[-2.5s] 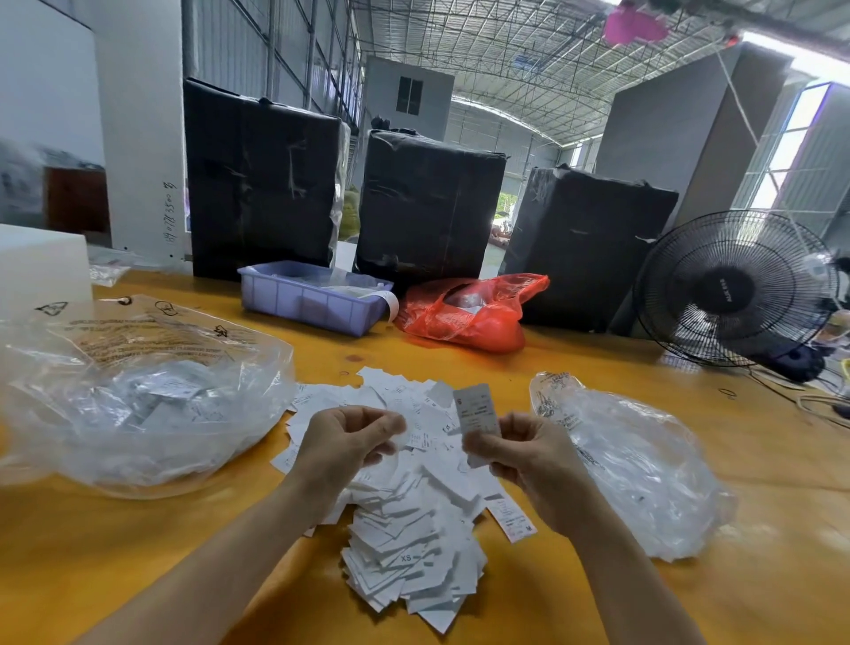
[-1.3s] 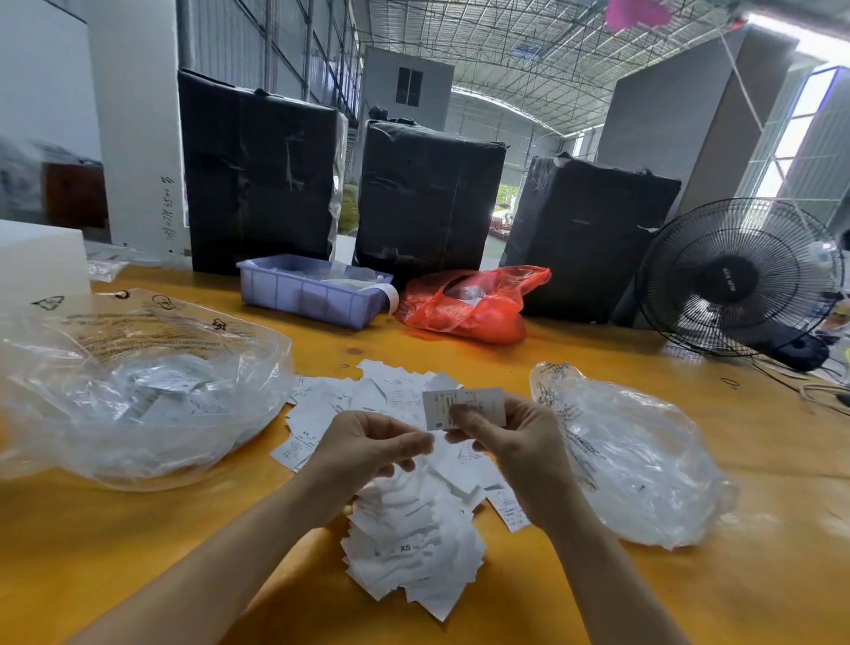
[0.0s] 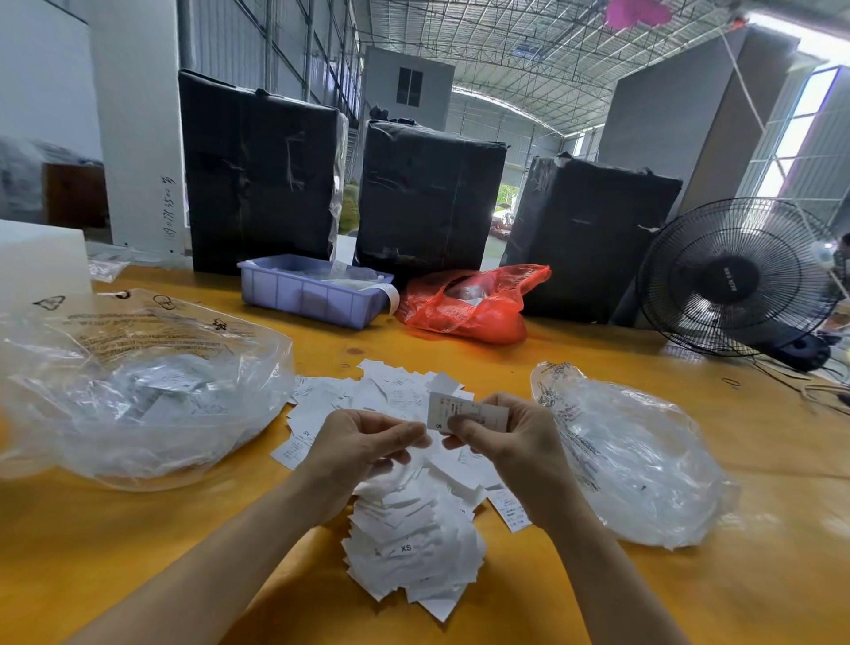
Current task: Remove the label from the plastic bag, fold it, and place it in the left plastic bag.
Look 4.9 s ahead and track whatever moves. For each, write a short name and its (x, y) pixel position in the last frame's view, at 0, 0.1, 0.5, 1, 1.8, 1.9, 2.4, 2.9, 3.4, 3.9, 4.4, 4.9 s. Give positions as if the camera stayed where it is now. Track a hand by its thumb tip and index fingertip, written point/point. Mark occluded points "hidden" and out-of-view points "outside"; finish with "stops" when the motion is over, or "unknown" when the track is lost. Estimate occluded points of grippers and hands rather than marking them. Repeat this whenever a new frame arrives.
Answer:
white printed label: (466, 414) (465, 418) (461, 422) (462, 423) (469, 417) (465, 420) (466, 419) (449, 439) (446, 451) (428, 437) (414, 437) (424, 445)
left hand: (424, 429)/(427, 439) (424, 430)/(427, 439) (422, 428)/(428, 436) (422, 425)/(428, 433) (423, 429)/(429, 439) (423, 428)/(429, 439) (424, 429)/(429, 439) (419, 423)/(423, 432) (432, 443)/(433, 451) (429, 423)/(434, 433) (419, 407)/(421, 433) (431, 438)/(432, 443)
right hand: (451, 424)/(460, 422) (447, 428)/(457, 427) (443, 431)/(457, 433) (445, 433)/(459, 434) (452, 425)/(461, 421) (447, 431)/(456, 424) (449, 430)/(455, 423) (434, 451)/(439, 450) (438, 447)/(444, 441) (450, 423)/(447, 402) (420, 449)/(428, 393) (439, 430)/(441, 412)

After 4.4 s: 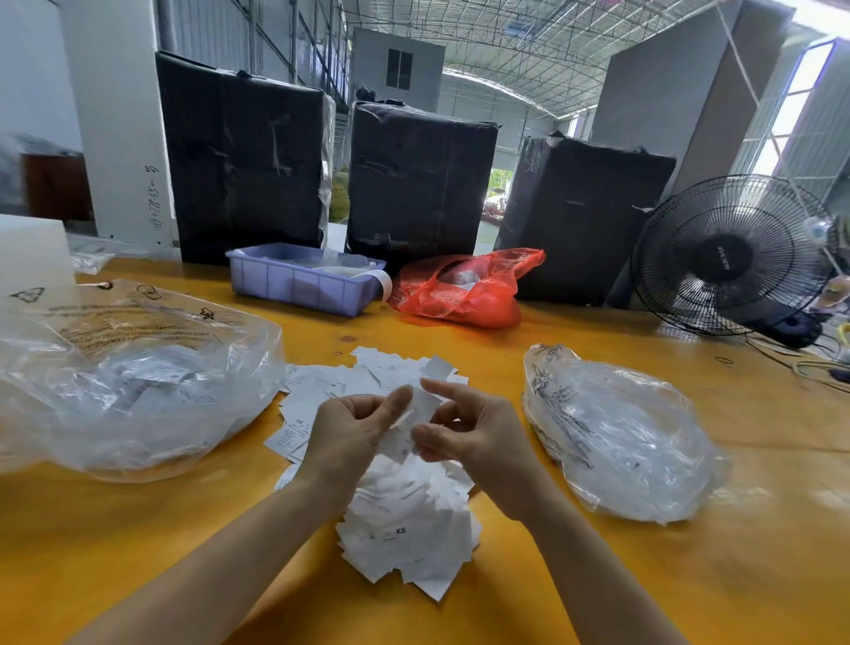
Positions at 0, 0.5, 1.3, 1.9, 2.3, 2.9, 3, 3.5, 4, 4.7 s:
white printed label: (406, 422) (417, 429) (435, 438) (152, 351) hidden hidden hidden hidden hidden hidden
left hand: (410, 390)/(414, 417) (423, 421)/(425, 426) (430, 435)/(428, 445) (103, 350)/(99, 342) unknown
right hand: (412, 432)/(420, 377) (431, 413)/(434, 396) (453, 401)/(458, 391) (624, 415)/(618, 397) (619, 433)/(612, 445) (418, 409)/(412, 431) (408, 419)/(400, 442) (436, 401)/(430, 414) (402, 433)/(420, 403) (419, 452)/(453, 464)

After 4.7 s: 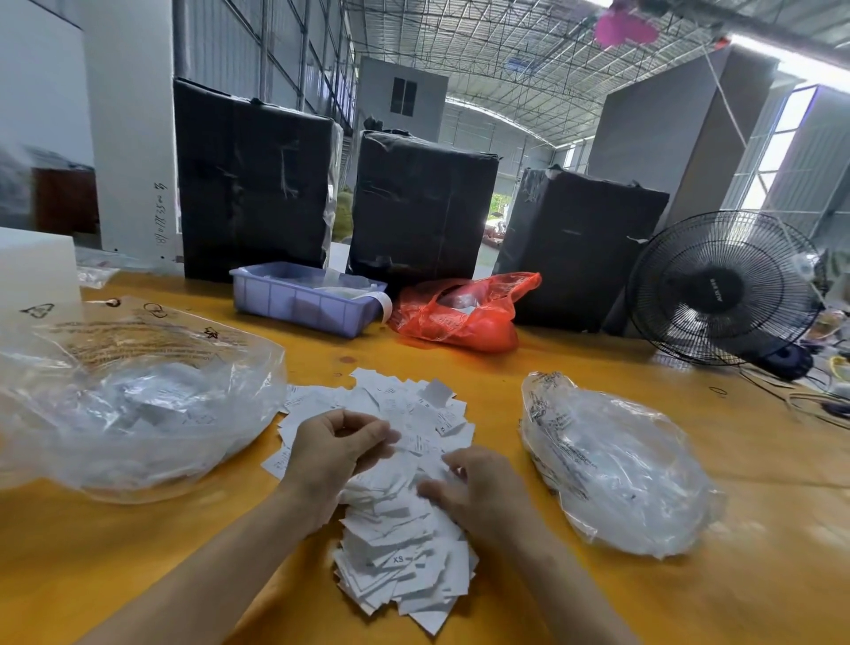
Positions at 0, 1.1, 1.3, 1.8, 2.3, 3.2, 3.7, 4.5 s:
white printed label: hidden (461, 437) (448, 438) (470, 442) (481, 436) (450, 427) (440, 440) (449, 431)
left hand: (385, 427)/(383, 427) (415, 461)/(413, 438) (418, 460)/(415, 438) (427, 460)/(419, 442) (422, 453)/(410, 434) (423, 457)/(410, 435) (412, 444)/(403, 429) (421, 451)/(408, 431)
right hand: (417, 478)/(451, 491) (456, 420)/(458, 415) (443, 428)/(442, 414) (462, 426)/(461, 423) (461, 431)/(473, 434) (434, 423)/(444, 421) (423, 443)/(437, 441) (433, 433)/(447, 433)

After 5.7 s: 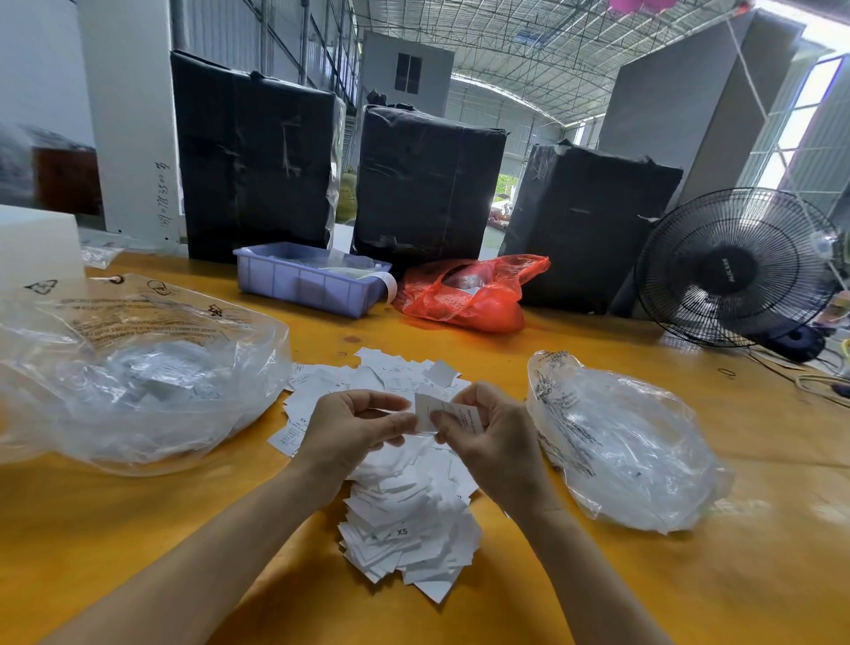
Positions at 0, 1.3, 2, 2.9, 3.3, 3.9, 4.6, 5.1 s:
white printed label: (446, 415) (407, 447) (396, 435) (404, 376) hidden hidden hidden hidden
small clear plastic sleeve: (418, 422) (407, 447) (396, 435) (404, 376) hidden hidden hidden hidden
left hand: (418, 420)/(409, 407) (424, 425)/(417, 416) (408, 396)/(404, 404) (387, 383)/(390, 387) unknown
right hand: (433, 411)/(449, 417) (419, 429)/(423, 411) (401, 441)/(404, 407) (478, 396)/(474, 393) (613, 438)/(611, 437) (629, 428)/(621, 428) (435, 400)/(417, 440) (418, 414)/(406, 425)

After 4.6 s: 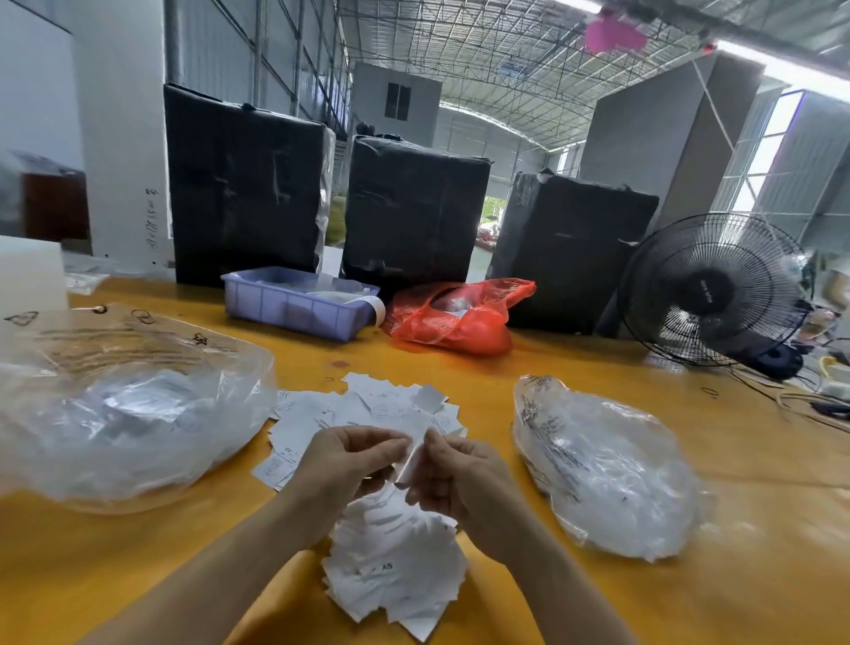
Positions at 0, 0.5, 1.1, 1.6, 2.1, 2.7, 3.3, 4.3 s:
white printed label: hidden hidden hidden hidden (488, 417) (430, 420) (428, 448) (441, 437)
left hand: (407, 446)/(412, 445) (401, 434)/(395, 454) (388, 434)/(379, 429) (378, 420)/(380, 422) (391, 431)/(393, 433) (398, 430)/(406, 431) (402, 459)/(407, 454) (414, 474)/(402, 447)
right hand: (421, 428)/(402, 470) (403, 444)/(392, 455) (485, 456)/(492, 464) (460, 469)/(476, 482) (501, 412)/(506, 406) (447, 445)/(433, 444) (429, 442)/(423, 450) (428, 438)/(441, 433)

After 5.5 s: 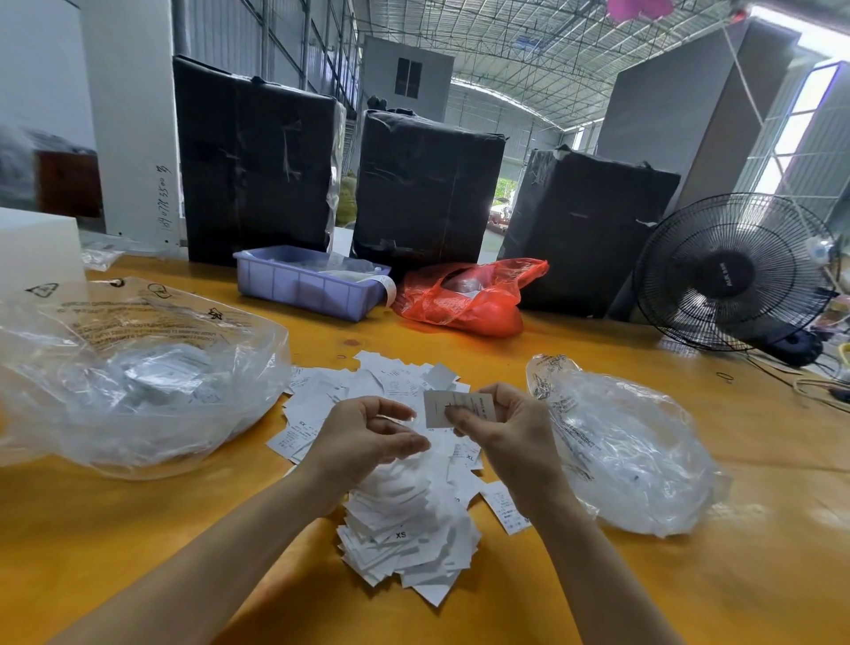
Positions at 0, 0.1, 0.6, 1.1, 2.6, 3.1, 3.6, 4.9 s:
white printed label: (458, 408) (455, 411) (442, 436) (417, 446) (407, 401) hidden hidden hidden
small clear plastic sleeve: hidden hidden (425, 436) (417, 446) (407, 401) hidden hidden hidden
left hand: (429, 447)/(415, 417) (429, 448)/(415, 418) (420, 430)/(412, 415) (416, 416)/(422, 429) (397, 403)/(396, 406) unknown
right hand: (446, 410)/(458, 406) (443, 413)/(454, 410) (429, 449)/(439, 439) (428, 422)/(415, 433) (477, 400)/(471, 398) (598, 451)/(628, 455) (622, 435)/(614, 443) (415, 431)/(409, 442)

